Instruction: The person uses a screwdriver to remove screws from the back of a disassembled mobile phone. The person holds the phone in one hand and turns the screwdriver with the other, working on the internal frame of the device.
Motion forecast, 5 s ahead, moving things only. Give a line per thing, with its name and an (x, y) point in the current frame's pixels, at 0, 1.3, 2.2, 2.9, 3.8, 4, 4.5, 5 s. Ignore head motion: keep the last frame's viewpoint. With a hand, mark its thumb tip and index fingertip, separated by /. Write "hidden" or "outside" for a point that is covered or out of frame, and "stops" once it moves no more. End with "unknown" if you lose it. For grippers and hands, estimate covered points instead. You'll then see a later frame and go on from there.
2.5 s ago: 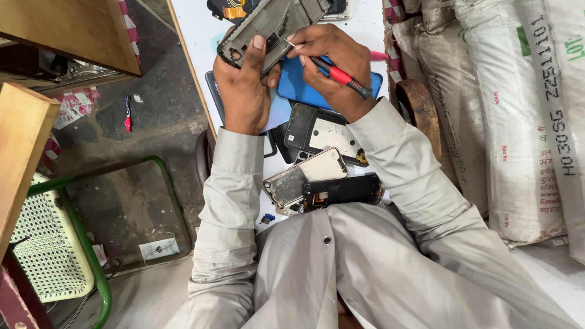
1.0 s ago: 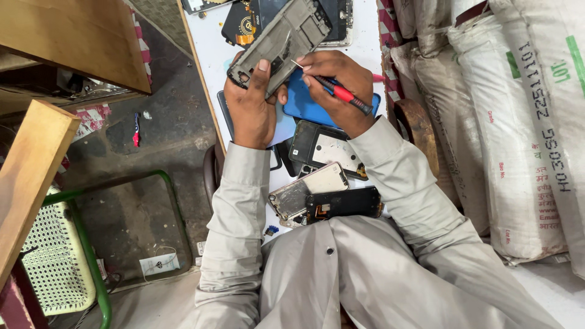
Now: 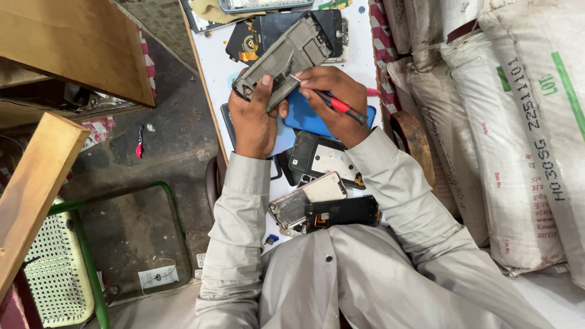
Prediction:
grey phone internal frame: (282, 61) (283, 63) (322, 122) (322, 135) (254, 31) (258, 19) (271, 12) (274, 17)
red and black screwdriver: (335, 102) (445, 132) (474, 176) (369, 187) (337, 69) (367, 72) (324, 50) (317, 62)
left hand: (266, 76)/(266, 70) (256, 75)/(264, 65) (278, 140)/(305, 101) (271, 163)/(295, 108) (252, 27)/outside (214, 6)/outside (227, 10)/outside (234, 12)/outside
right hand: (304, 92)/(307, 85) (437, 107)/(411, 121) (460, 156)/(451, 142) (366, 165)/(372, 122) (316, 50)/(314, 38) (357, 40)/(325, 21) (300, 44)/(300, 28) (292, 49)/(293, 39)

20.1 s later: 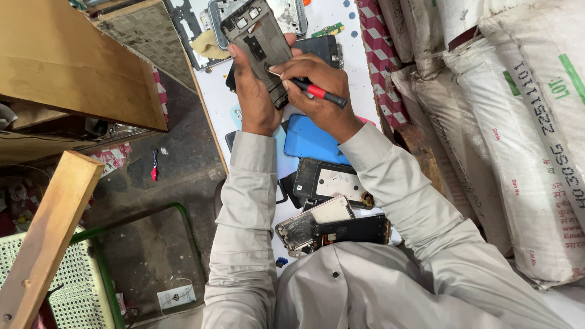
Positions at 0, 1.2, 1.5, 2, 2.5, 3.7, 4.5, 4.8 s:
grey phone internal frame: (263, 50) (266, 52) (272, 52) (275, 52) (275, 53) (265, 56) stops
red and black screwdriver: (311, 89) (305, 99) (314, 98) (317, 84) (318, 87) (318, 94) (318, 91) (317, 89)
left hand: (228, 52)/(273, 33) (228, 55)/(277, 31) (233, 54)/(283, 38) (238, 55)/(288, 41) (239, 56)/(282, 38) (227, 59)/(272, 30) (235, 55)/(276, 28) (236, 57)/(276, 28)
right hand: (285, 83)/(285, 77) (281, 92)/(280, 86) (284, 92)/(285, 85) (286, 81)/(288, 71) (283, 86)/(287, 83) (286, 100)/(290, 79) (294, 82)/(294, 72) (294, 80)/(292, 71)

